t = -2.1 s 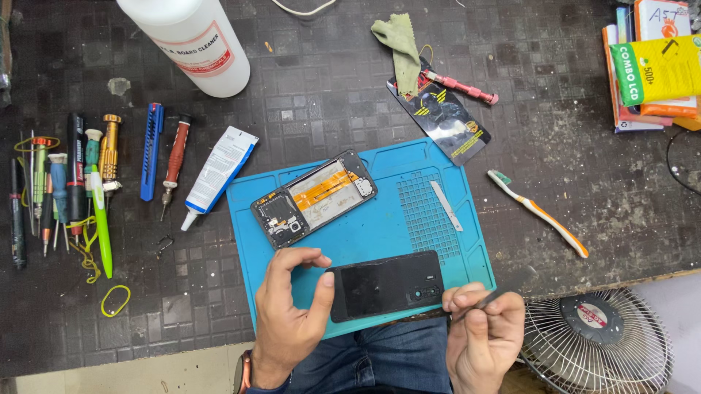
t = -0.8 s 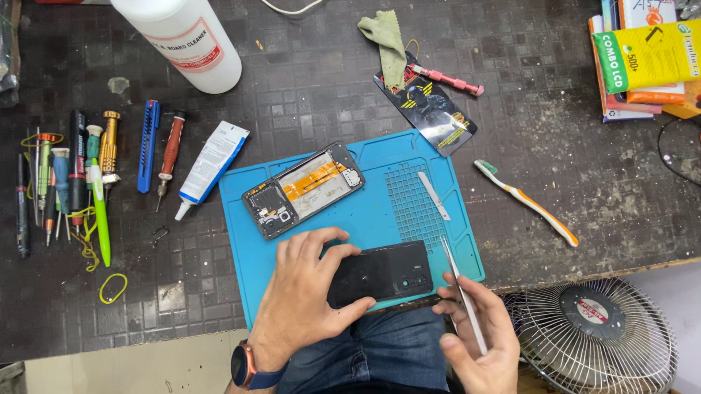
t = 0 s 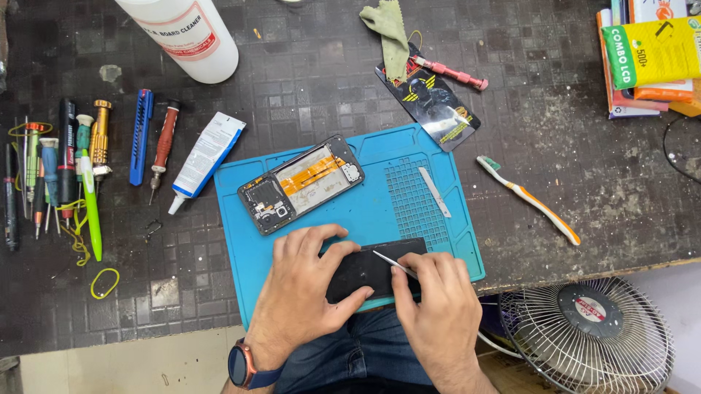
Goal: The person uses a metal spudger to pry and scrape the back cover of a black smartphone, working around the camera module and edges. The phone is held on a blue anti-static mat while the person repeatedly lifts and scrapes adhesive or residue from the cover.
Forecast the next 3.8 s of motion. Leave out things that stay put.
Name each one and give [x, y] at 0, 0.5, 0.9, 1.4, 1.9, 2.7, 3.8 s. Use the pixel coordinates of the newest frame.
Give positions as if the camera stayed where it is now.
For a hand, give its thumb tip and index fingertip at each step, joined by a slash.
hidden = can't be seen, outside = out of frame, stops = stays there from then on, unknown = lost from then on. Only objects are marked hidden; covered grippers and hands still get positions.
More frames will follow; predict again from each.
metal tweezers: [412, 274] [401, 260] [390, 255] [386, 248] [403, 265] [389, 251] [525, 223]
right hand: [396, 270]/[407, 262] [392, 261]/[402, 254] [390, 259]/[398, 250] [384, 253]/[392, 250] [394, 262]/[402, 257] [386, 255]/[392, 249] [569, 239]/[561, 237]

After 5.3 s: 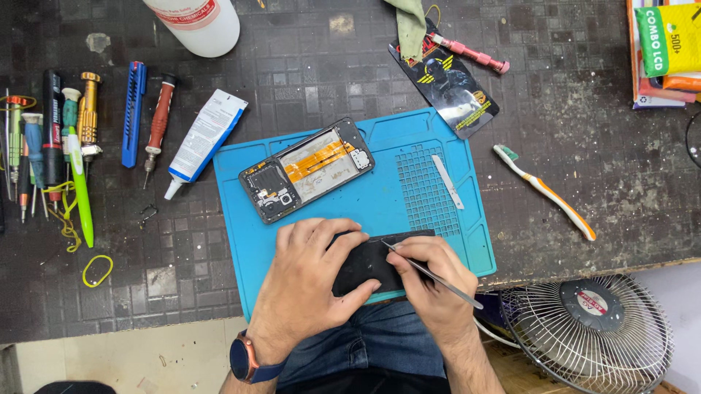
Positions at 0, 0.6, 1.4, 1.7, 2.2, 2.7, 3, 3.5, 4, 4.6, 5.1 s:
metal tweezers: [433, 276] [421, 288] [419, 288] [424, 289] [418, 288] [418, 289] [416, 289] [444, 283] [423, 277] [426, 282] [421, 285]
right hand: [391, 256]/[403, 249] [384, 257]/[399, 255] [382, 256]/[399, 256] [385, 255]/[402, 254] [383, 256]/[397, 256] [380, 257]/[394, 256] [380, 252]/[393, 255] [400, 245]/[412, 238] [396, 255]/[406, 242] [395, 255]/[404, 254] [390, 255]/[401, 255]

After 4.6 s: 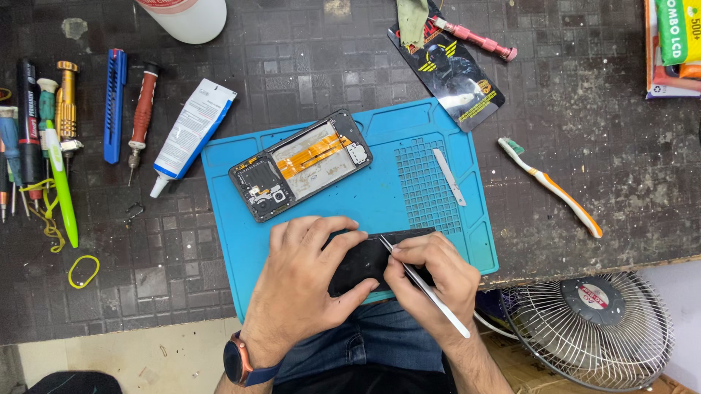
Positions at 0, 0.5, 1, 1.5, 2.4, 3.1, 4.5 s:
left hand: [371, 288]/[360, 238] [372, 287]/[361, 239] [373, 287]/[362, 240] [373, 287]/[362, 240] [374, 288]/[363, 238] [375, 287]/[364, 238] [382, 243]/[379, 232]

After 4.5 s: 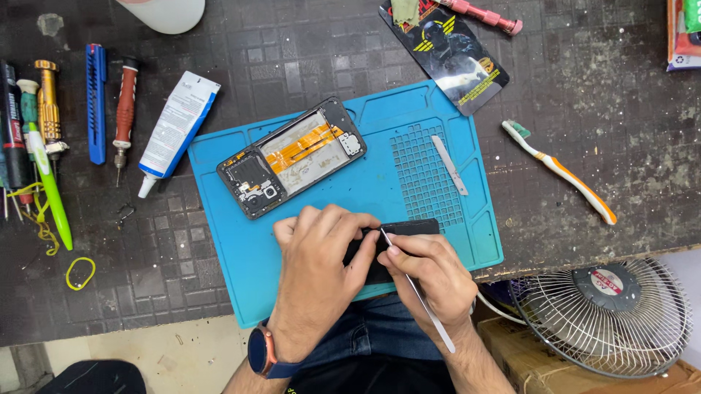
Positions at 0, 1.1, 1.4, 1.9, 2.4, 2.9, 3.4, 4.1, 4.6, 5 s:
black phone back cover: [386, 254] [382, 257] [381, 258] [382, 263] [375, 264] [363, 264] stops
metal tweezers: [417, 291] [422, 288] [422, 286] [405, 282] [397, 279] [396, 276] [398, 275] [396, 275] [396, 275] [402, 277]
left hand: [377, 238]/[374, 226] [355, 229]/[353, 233] [350, 230]/[350, 230] [347, 228]/[347, 227] [337, 224]/[337, 222] [325, 222]/[326, 224] [328, 218]/[329, 224] [311, 243]/[307, 228] [309, 247]/[304, 230] [296, 255]/[260, 217]
right hand: [378, 255]/[392, 249] [385, 250]/[402, 245] [387, 250]/[406, 241] [386, 262]/[370, 240] [388, 256]/[365, 244] [390, 253]/[368, 244] [391, 254]/[368, 244] [391, 254]/[368, 243] [386, 252]/[367, 244] [391, 252]/[374, 242]

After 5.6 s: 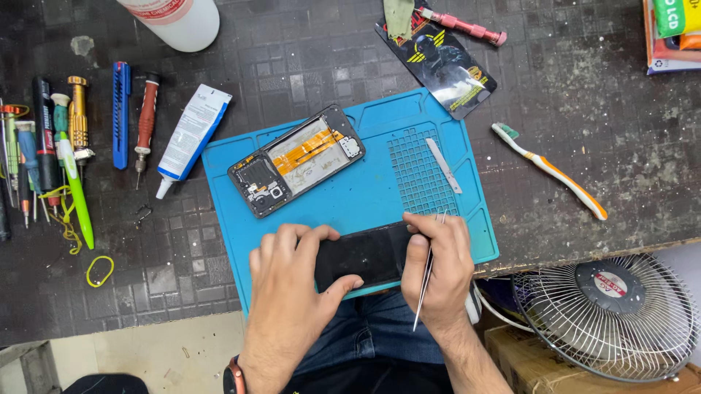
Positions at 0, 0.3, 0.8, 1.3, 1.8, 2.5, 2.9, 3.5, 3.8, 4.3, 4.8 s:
black phone back cover: [369, 257] [371, 262] [379, 259] [377, 257] [378, 259] [378, 259] [375, 257] [379, 254] [383, 254] stops
metal tweezers: [427, 274] [420, 271] [428, 266] [426, 263] [427, 262] [427, 261] [429, 254] [435, 251] [432, 251] stops
left hand: [359, 285]/[332, 232] [359, 275]/[336, 246] [369, 251]/[367, 243] [361, 250]/[367, 239] [359, 252]/[368, 239] [346, 255]/[369, 238] [332, 246]/[349, 212] [359, 242]/[361, 226] [355, 244]/[358, 220] [348, 246]/[343, 217] [354, 243]/[337, 223]
right hand: [417, 233]/[410, 217] [403, 234]/[410, 224] [415, 229]/[420, 230] [413, 226]/[420, 229] [414, 225]/[420, 228] [414, 223]/[419, 226] [417, 216]/[419, 215] [418, 220]/[426, 202] stops

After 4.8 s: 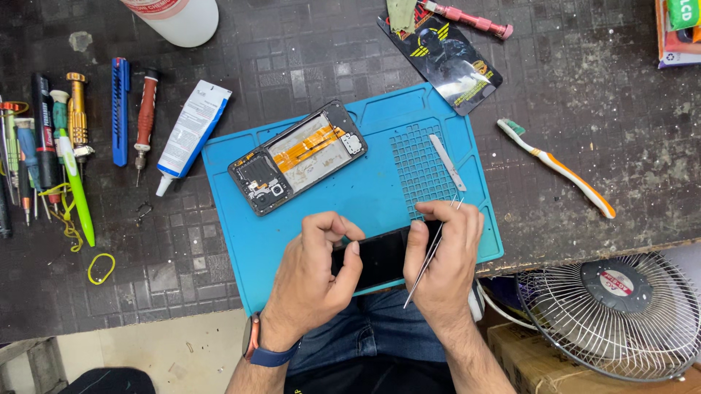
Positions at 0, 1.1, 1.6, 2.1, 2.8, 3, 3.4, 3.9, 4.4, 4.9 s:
black phone back cover: [386, 257] [373, 244] [371, 227] stops
metal tweezers: [432, 252] [499, 275] [510, 295] [504, 270] [502, 267] [507, 263] [505, 264] [504, 255] [500, 255] [525, 254]
left hand: [354, 246]/[337, 226] [336, 237]/[321, 213] [318, 247]/[315, 241] [332, 350]/[355, 297] [380, 385]/[395, 355] [383, 389]/[394, 361] [378, 380]/[378, 359] [350, 311]/[337, 300] [325, 245]/[320, 229] [355, 259]/[319, 203]
right hand: [417, 222]/[423, 207] [481, 245]/[541, 210] [524, 271]/[513, 219] [483, 241]/[523, 224] [475, 243]/[514, 227] [482, 239]/[520, 225] [478, 242]/[514, 226] [473, 260]/[523, 224] [481, 253]/[534, 216] [493, 240]/[599, 255]

